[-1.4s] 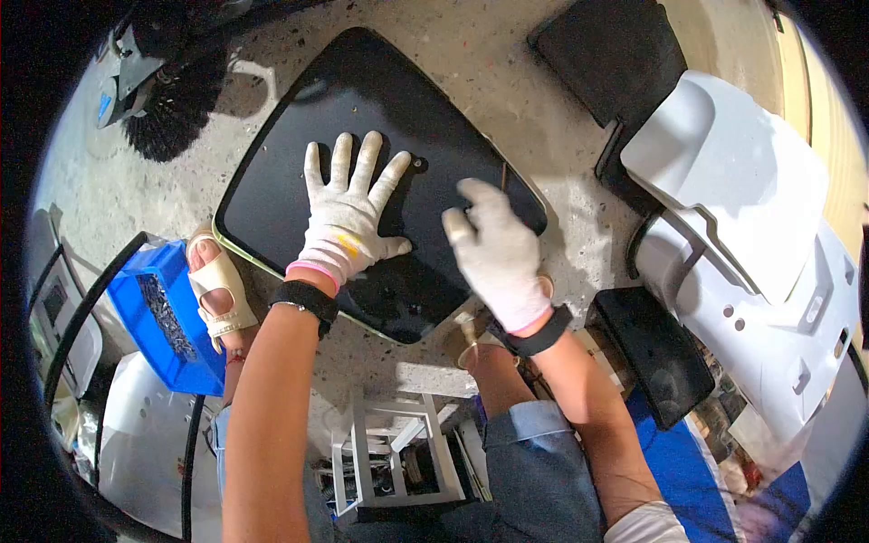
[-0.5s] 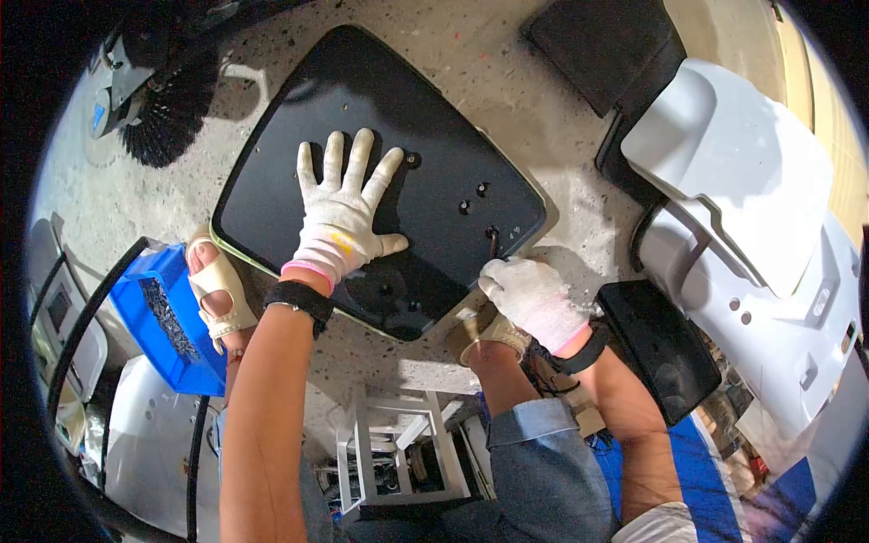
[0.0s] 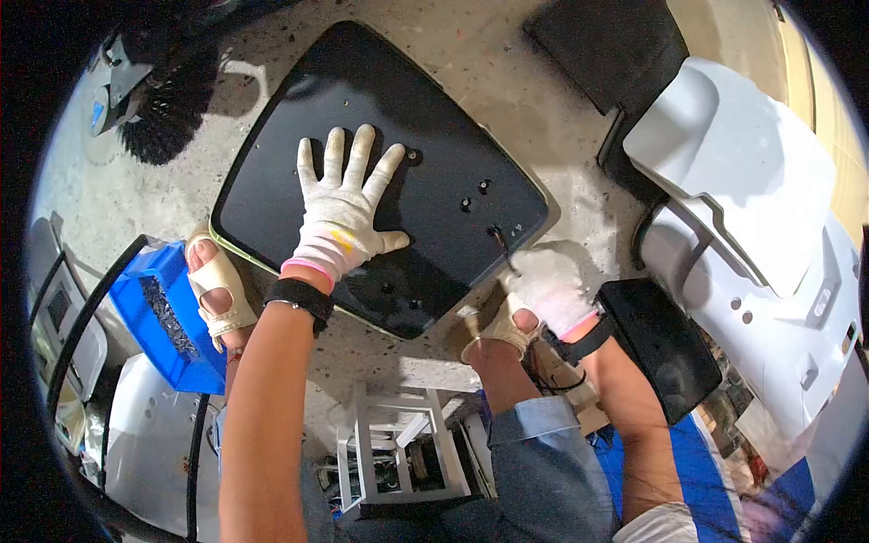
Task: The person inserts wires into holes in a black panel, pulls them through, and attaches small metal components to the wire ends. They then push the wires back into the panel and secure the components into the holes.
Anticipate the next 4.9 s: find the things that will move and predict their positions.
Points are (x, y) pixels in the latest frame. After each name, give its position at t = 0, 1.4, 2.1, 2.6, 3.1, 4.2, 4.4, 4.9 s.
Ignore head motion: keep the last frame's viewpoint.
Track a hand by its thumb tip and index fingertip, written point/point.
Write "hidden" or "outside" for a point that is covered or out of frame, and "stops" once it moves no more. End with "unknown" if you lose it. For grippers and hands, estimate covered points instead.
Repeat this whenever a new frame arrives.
black panel with pale green rim: hidden (347, 201) (356, 174) (359, 167) hidden hidden (351, 171) hidden
thin L-shaped hex key: (504, 251) (455, 185) (514, 104) (478, 85) (494, 119) (487, 203) (486, 201) (474, 199)
right hand: (503, 275)/(521, 276) (466, 200)/(476, 201) (513, 75)/(532, 78) (507, 107)/(519, 101) (496, 114)/(509, 106) (464, 233)/(466, 244) (463, 231)/(462, 242) (457, 231)/(458, 238)

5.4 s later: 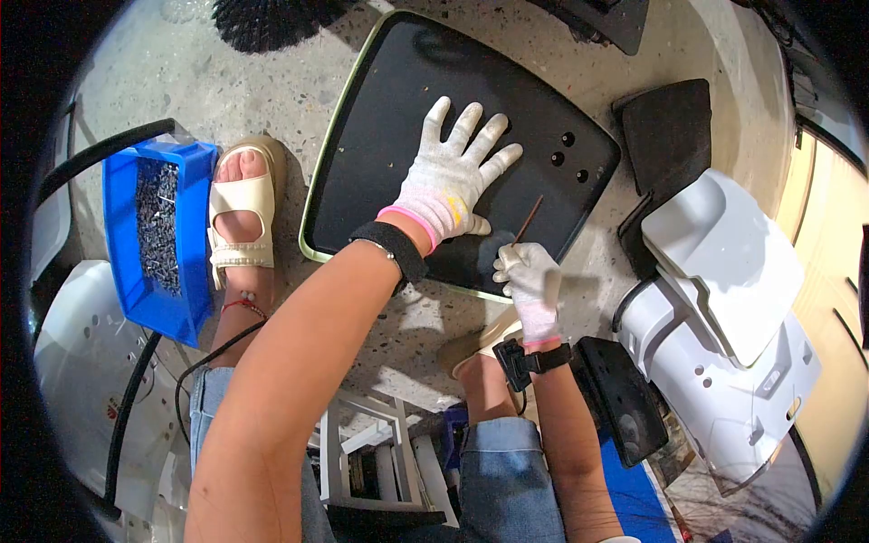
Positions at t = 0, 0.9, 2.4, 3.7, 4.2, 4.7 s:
thin L-shaped hex key: (525, 223) hidden hidden (562, 241) (561, 239) (557, 237)
right hand: (504, 248)/(501, 257) (442, 253)/(448, 254) (492, 267)/(490, 262) (544, 252)/(543, 262) (541, 253)/(542, 264) (533, 260)/(533, 265)

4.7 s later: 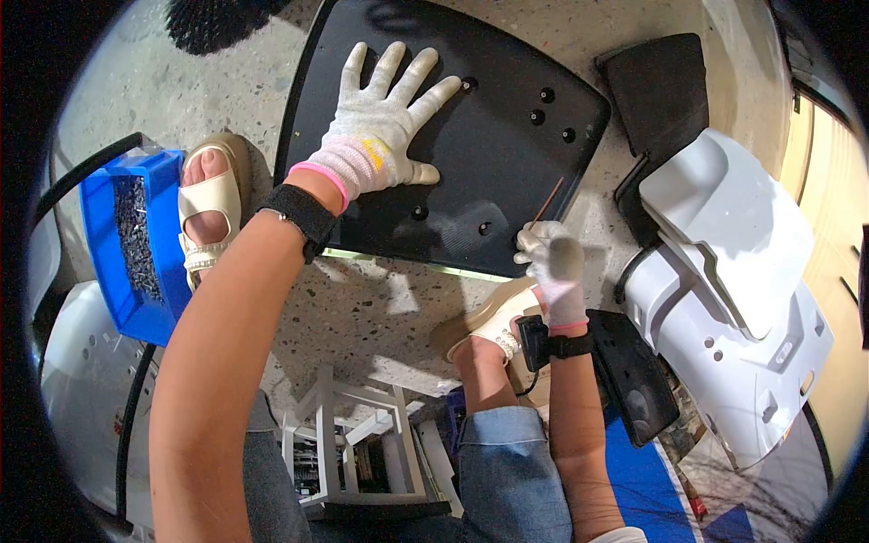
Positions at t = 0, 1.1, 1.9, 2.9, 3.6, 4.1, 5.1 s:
thin L-shaped hex key: (545, 205) (525, 232) (497, 241) (505, 257) (541, 236) (533, 202) (501, 96)
right hand: (521, 231)/(521, 237) (537, 201)/(541, 208) (437, 248)/(447, 233) (477, 284)/(486, 272) (554, 237)/(559, 228) (475, 245)/(474, 220) (524, 100)/(532, 105)

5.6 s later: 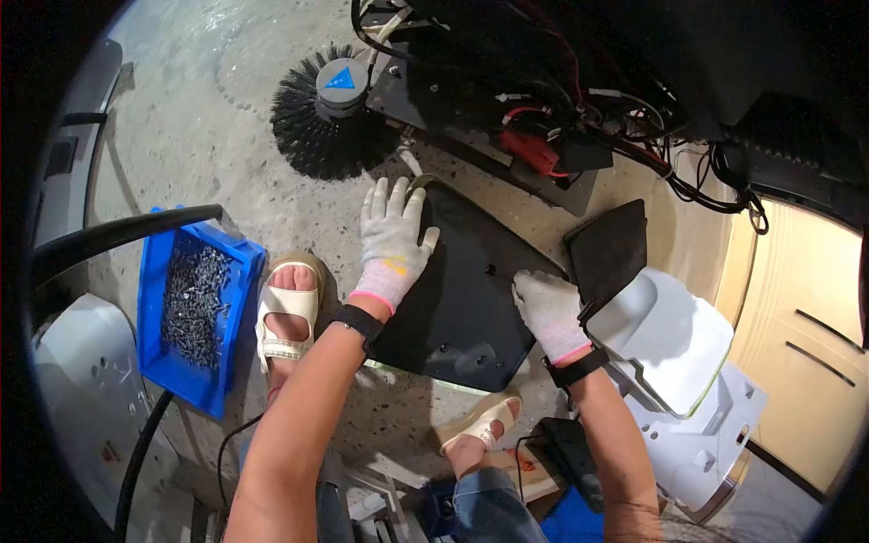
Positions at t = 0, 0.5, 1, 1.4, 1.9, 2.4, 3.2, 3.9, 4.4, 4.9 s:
left hand: (429, 229)/(418, 188) (484, 286)/(489, 273) (468, 258)/(474, 244) (504, 282)/(499, 277) (497, 276)/(495, 269) (499, 281)/(501, 268) (522, 278)/(515, 270) (525, 287)/(545, 281) (506, 270)/(505, 256) (526, 292)/(519, 301)
right hand: (522, 286)/(527, 289) (515, 271)/(509, 285) (517, 284)/(510, 281) (521, 284)/(523, 259) (531, 279)/(529, 266) (520, 289)/(510, 267) (511, 289)/(516, 274) (499, 278)/(496, 275) (500, 278)/(497, 277) (494, 284)/(495, 281)

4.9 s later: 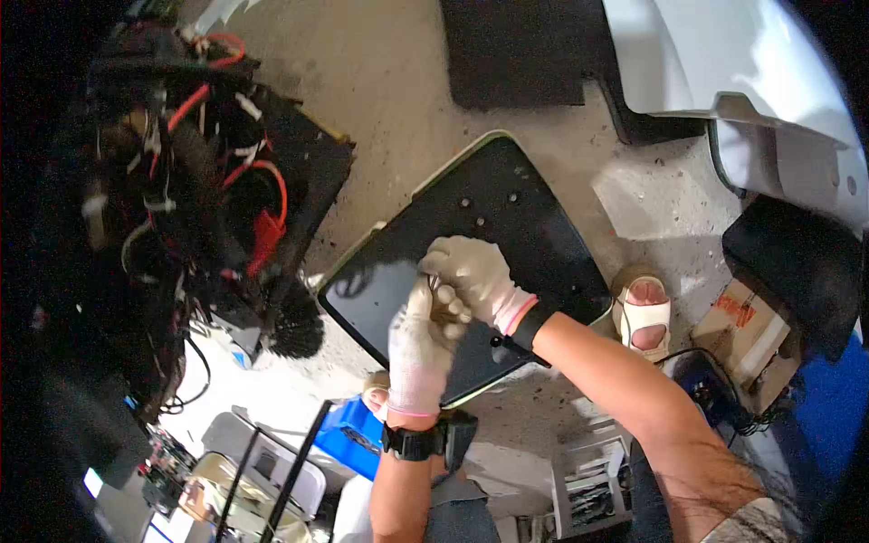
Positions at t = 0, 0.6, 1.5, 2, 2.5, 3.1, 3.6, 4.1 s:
thin L-shaped hex key: (434, 281) (421, 275) (413, 289) (419, 276) (422, 291) (420, 285) (417, 280) (412, 288)
left hand: (427, 290)/(442, 294) (418, 304)/(408, 272) (420, 296)/(399, 283) (412, 295)/(402, 278) (420, 294)/(413, 279) (418, 302)/(410, 281) (407, 292)/(404, 277) (403, 303)/(396, 305)

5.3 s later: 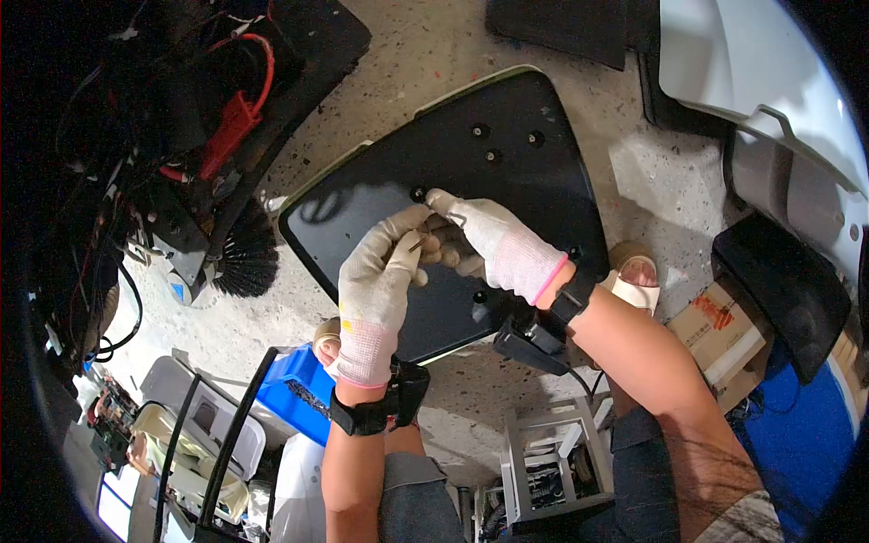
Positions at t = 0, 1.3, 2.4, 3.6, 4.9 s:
thin L-shaped hex key: (429, 231) (420, 225) (415, 211) hidden (450, 148)
left hand: (411, 233)/(421, 216) (415, 225)/(396, 212) (422, 222)/(449, 256) (418, 222)/(395, 213) (374, 217)/(373, 198)
right hand: (432, 198)/(428, 230) (411, 197)/(403, 218) (435, 221)/(417, 197) (421, 214)/(406, 204) (435, 169)/(449, 168)

